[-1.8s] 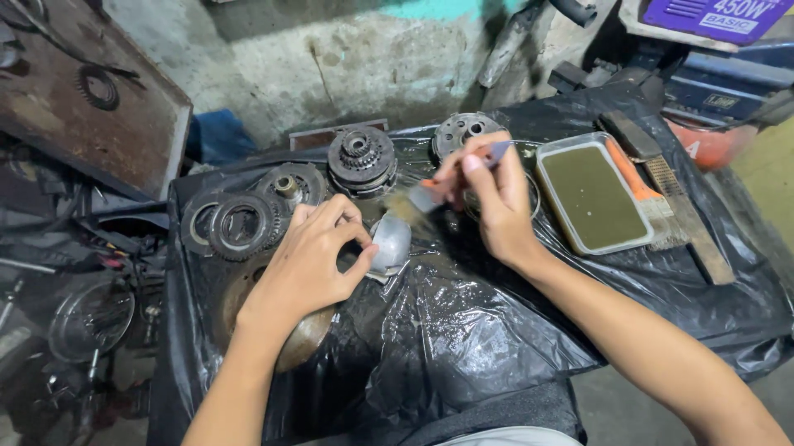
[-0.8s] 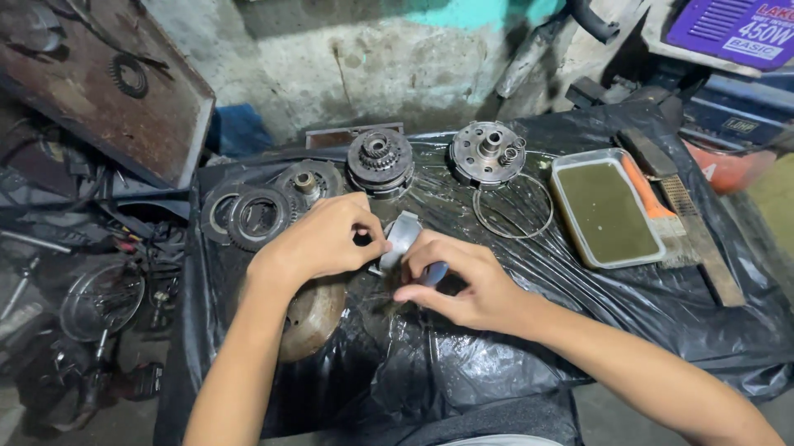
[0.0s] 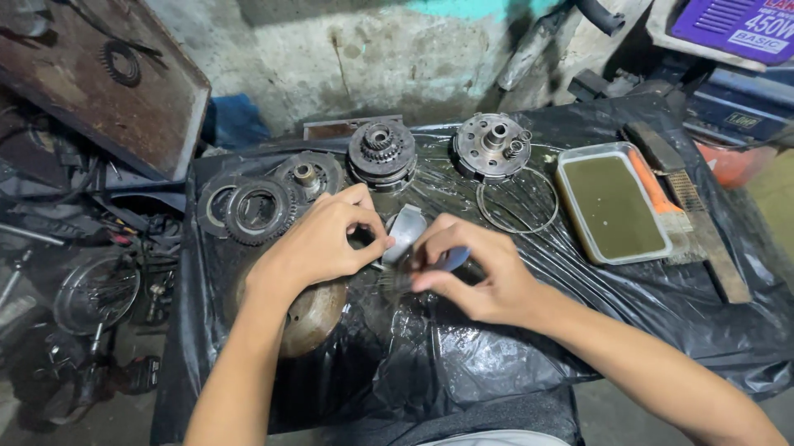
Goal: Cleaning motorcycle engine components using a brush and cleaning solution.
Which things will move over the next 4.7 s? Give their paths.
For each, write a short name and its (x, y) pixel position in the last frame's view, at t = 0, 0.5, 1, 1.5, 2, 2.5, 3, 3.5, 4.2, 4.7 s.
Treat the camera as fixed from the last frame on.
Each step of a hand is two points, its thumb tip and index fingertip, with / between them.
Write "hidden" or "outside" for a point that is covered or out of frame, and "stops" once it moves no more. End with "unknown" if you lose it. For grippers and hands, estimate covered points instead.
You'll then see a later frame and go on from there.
paintbrush with orange and blue handle: (432, 268) (428, 272) (441, 260) (436, 262) (437, 264) (428, 274) (453, 243) (479, 188) (479, 211) (471, 220)
small silver metal engine housing: (403, 234) (404, 235) (404, 238) (404, 238) (404, 237) (403, 238) (404, 238) (416, 242) (442, 257) (434, 252)
left hand: (389, 248)/(380, 248) (389, 246)/(381, 250) (388, 247)/(379, 249) (388, 245)/(377, 250) (388, 247)/(379, 249) (388, 245)/(378, 249) (390, 247)/(382, 248) (413, 252)/(401, 244) (441, 284)/(440, 270) (394, 256)/(389, 243)
right hand: (408, 284)/(424, 268) (406, 282)/(421, 277) (439, 247)/(447, 255) (434, 255)/(445, 263) (435, 256)/(443, 263) (414, 276)/(427, 280) (477, 210)/(468, 208) (518, 158)/(507, 144) (501, 177)/(490, 166) (481, 199)/(465, 197)

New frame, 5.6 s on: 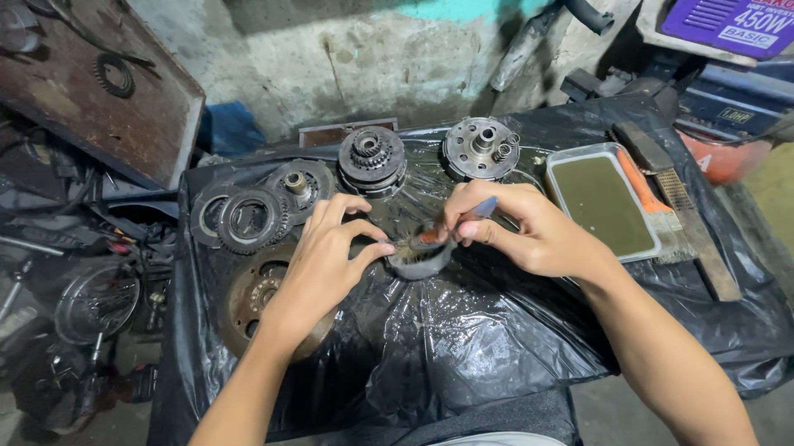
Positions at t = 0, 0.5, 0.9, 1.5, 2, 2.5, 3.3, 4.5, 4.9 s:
paintbrush with orange and blue handle: (444, 230) (448, 243) (447, 245) (444, 239) (446, 235) (442, 241) (464, 228) (467, 215) (492, 203)
left hand: (389, 250)/(383, 244) (396, 267)/(370, 214) (394, 261)/(395, 231) (390, 247)/(394, 230) (395, 240)/(399, 230) (397, 240)/(397, 229) (400, 240)/(398, 228) (401, 243)/(399, 228) (404, 248)/(396, 237)
right hand: (456, 224)/(445, 228) (464, 237)/(448, 242) (461, 239)/(445, 243) (458, 233)/(439, 230) (463, 226)/(448, 216) (459, 226)/(444, 218) (487, 223)/(461, 215) (504, 197)/(492, 200) (522, 164)/(508, 164)

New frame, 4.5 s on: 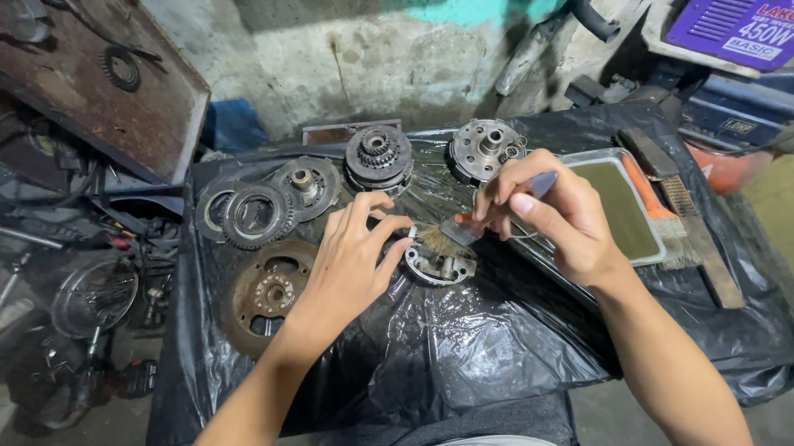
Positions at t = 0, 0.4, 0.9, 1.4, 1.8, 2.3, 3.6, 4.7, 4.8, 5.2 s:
paintbrush with orange and blue handle: (479, 216) (503, 204) (476, 215) (464, 240) (470, 236) (463, 235) (461, 232) (454, 264) (451, 260) (458, 251)
small silver metal engine housing: (439, 261) (439, 262) (434, 271) (427, 305) (428, 301) (426, 297) (415, 269) stops
left hand: (408, 242)/(407, 228) (411, 248)/(404, 236) (402, 263)/(399, 244) (397, 284)/(396, 268) (405, 278)/(400, 263) (407, 278)/(406, 256) (390, 256)/(378, 246) stops
right hand: (517, 198)/(504, 201) (535, 166)/(520, 166) (513, 184)/(492, 185) (495, 196)/(473, 198) (508, 195)/(483, 191) (503, 201)/(473, 198) (499, 195)/(479, 196) (487, 258)/(467, 270) (485, 257)/(466, 266) (493, 242)/(474, 251)

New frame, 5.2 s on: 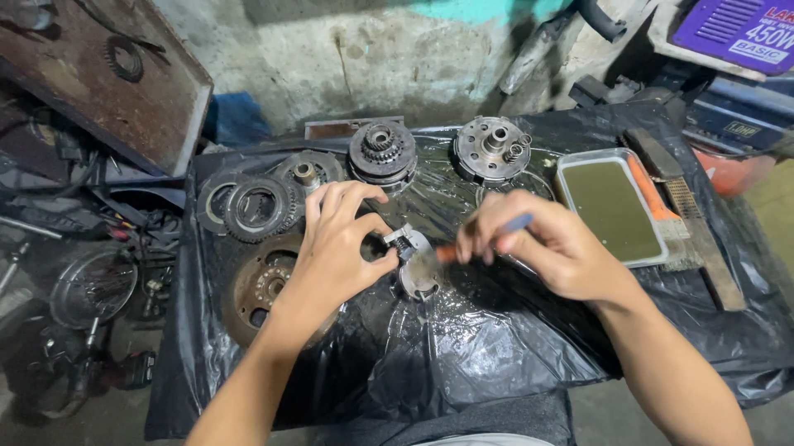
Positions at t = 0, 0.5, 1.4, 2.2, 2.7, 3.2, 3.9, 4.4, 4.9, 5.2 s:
paintbrush with orange and blue handle: (462, 248) (467, 232) (473, 245) (462, 219) (460, 224) (645, 140) (617, 147) (573, 161) (475, 216) (473, 212)
right hand: (497, 239)/(478, 248) (511, 210)/(488, 217) (503, 222)/(483, 227) (511, 217)/(487, 218) (509, 220)/(485, 220) (695, 81)/(687, 98) (636, 100)/(634, 107) (636, 108)/(624, 112) (505, 182)/(496, 183) (512, 177)/(502, 181)

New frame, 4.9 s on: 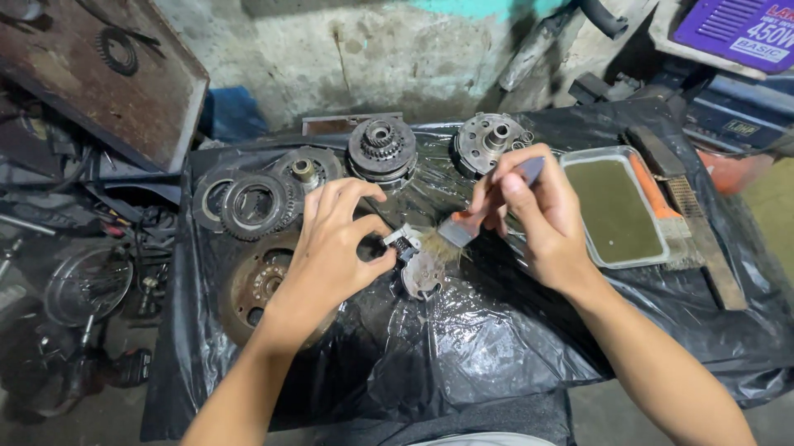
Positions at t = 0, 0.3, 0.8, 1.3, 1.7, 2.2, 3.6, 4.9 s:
paintbrush with orange and blue handle: (478, 214) (476, 211) (478, 218) (477, 214) (479, 221) (484, 217) (464, 258) (479, 229)
left hand: (393, 248)/(382, 241) (393, 249)/(383, 242) (393, 249)/(384, 238) (389, 248)/(386, 235) (392, 249)/(392, 236) (394, 251)/(400, 235) (393, 251)/(393, 234) (395, 259)/(382, 247)
right hand: (509, 180)/(499, 181) (516, 175)/(505, 179) (511, 179)/(497, 181) (519, 177)/(505, 178) (515, 175)/(501, 177) (518, 171)/(502, 172) (486, 267)/(465, 266) (504, 185)/(491, 188)

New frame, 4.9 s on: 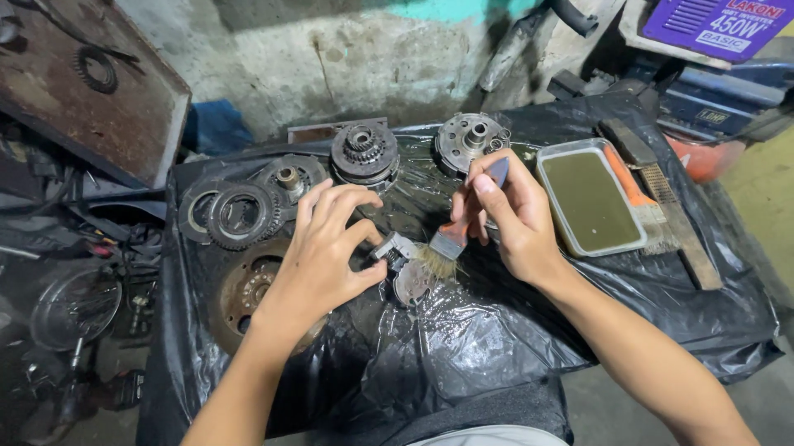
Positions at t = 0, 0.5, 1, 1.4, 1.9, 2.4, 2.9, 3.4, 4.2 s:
paintbrush with orange and blue handle: (462, 223) (461, 223) (460, 219) (467, 220) (464, 226) (462, 213) (466, 210) (466, 206) (450, 222)
small silver metal engine housing: (407, 269) (411, 270) (407, 277) (394, 263) (395, 258) stops
left hand: (383, 258)/(369, 246) (394, 259)/(381, 250) (402, 260)/(389, 255) (388, 247)/(376, 238) (385, 241)/(371, 235) (385, 239)/(370, 234) (391, 242)/(378, 234) (394, 243)/(381, 235) (389, 237)/(375, 229)
right hand: (481, 179)/(470, 183) (485, 178)/(474, 182) (487, 175)/(475, 180) (512, 179)/(498, 182) (495, 185)/(482, 189) (498, 173)/(485, 177) (505, 170)/(494, 174) (511, 168)/(500, 169) (482, 200)/(482, 190)

